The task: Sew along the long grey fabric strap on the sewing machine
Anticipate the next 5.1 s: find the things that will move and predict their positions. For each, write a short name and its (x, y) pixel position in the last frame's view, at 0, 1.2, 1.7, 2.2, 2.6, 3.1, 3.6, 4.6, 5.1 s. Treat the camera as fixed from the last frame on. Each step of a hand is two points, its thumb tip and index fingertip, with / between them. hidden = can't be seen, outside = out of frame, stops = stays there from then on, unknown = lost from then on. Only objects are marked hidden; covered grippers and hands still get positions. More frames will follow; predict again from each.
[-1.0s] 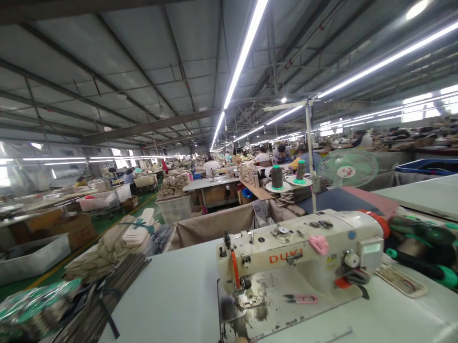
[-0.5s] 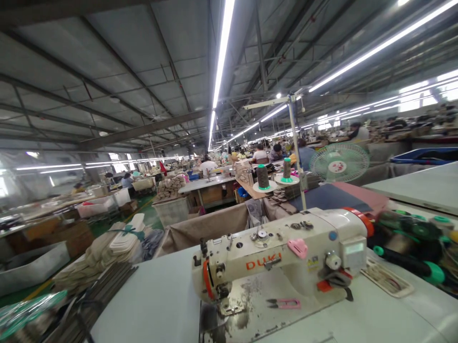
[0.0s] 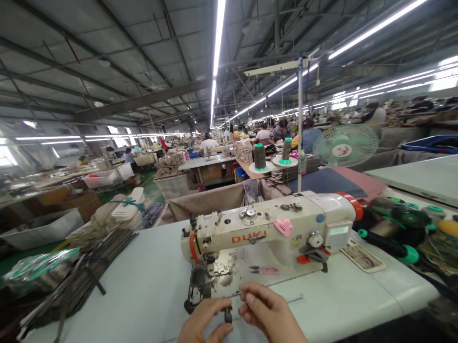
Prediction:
metal bobbin with dark thread: (250, 213) hidden hidden (181, 330) (169, 324) (164, 341) outside outside outside
metal bobbin case: (228, 314) (228, 337) (210, 303) (186, 314) (171, 316) hidden hidden hidden hidden
left hand: (228, 328)/(230, 306) outside/(233, 325) (202, 311)/(210, 289) (176, 320)/(197, 301) (168, 327)/(182, 301) (160, 334)/(176, 318) outside outside outside
right hand: (247, 286)/(243, 284) (235, 203)/(233, 204) unknown

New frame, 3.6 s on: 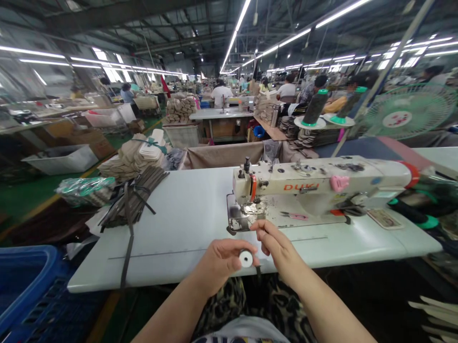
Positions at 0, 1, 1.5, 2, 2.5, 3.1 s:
metal bobbin with dark thread: (245, 259) (232, 280) (218, 261) (223, 267) (244, 227) (241, 229)
left hand: (243, 262)/(255, 251) (226, 285)/(242, 274) (213, 261)/(224, 249) (217, 271)/(232, 261) (242, 223)/(250, 225) (238, 227)/(247, 227)
right hand: (258, 231)/(252, 231) (312, 166)/(302, 160) (315, 172)/(298, 164) (330, 192)/(321, 199) (363, 171)/(368, 180) (333, 168)/(327, 174)

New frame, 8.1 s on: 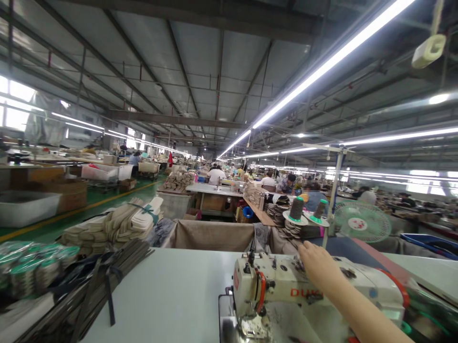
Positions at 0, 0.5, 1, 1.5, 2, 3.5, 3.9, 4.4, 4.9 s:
pink thread snips: hidden outside outside outside (322, 334) outside outside outside outside
metal bobbin with dark thread: hidden hidden hidden outside outside (228, 342) (225, 339) (224, 336) hidden
right hand: (313, 256)/(305, 257) (308, 261)/(305, 269) (327, 328)/(318, 322) outside (328, 336)/outside outside outside outside outside

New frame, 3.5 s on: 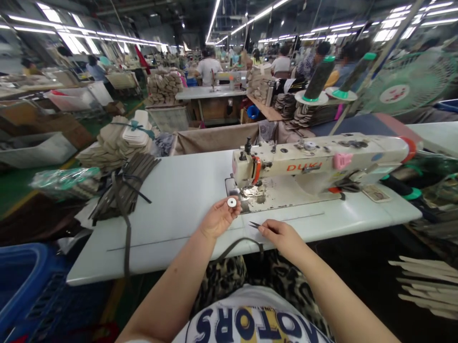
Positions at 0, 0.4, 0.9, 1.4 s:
pink thread snips: (256, 226) (247, 233) (268, 228) (257, 274)
left hand: (229, 203)/(235, 197) (227, 202)/(233, 196) (228, 200)/(232, 196) (245, 248)/(250, 243)
right hand: (259, 226)/(266, 237) (251, 233)/(256, 242) (256, 227)/(269, 241) (249, 252)/(234, 239)

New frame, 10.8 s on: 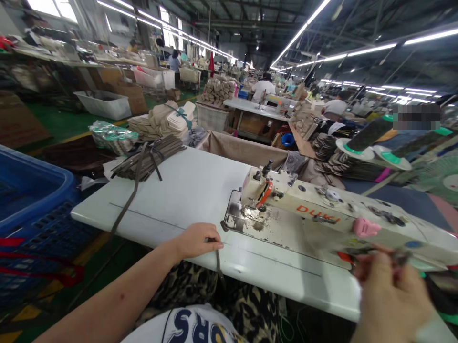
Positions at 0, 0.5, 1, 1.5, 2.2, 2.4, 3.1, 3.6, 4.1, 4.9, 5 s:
long grey fabric strap: (218, 255) (207, 260) (192, 257) (194, 250) (206, 253) (203, 255) (198, 245) (195, 246) (195, 248) (223, 248) (225, 247)
pink thread snips: hidden (241, 227) (241, 215) (227, 240) (224, 269) (217, 276) (206, 257) (202, 253) (216, 247) (283, 253) (283, 253)
left hand: (222, 245)/(219, 247) (208, 247)/(204, 250) (192, 243)/(186, 249) (188, 236)/(188, 242) (200, 248)/(190, 269) (200, 244)/(208, 245) (197, 228)/(202, 230) (197, 232)/(202, 236) (196, 231)/(199, 235) (232, 233)/(229, 241) (234, 233)/(232, 236)

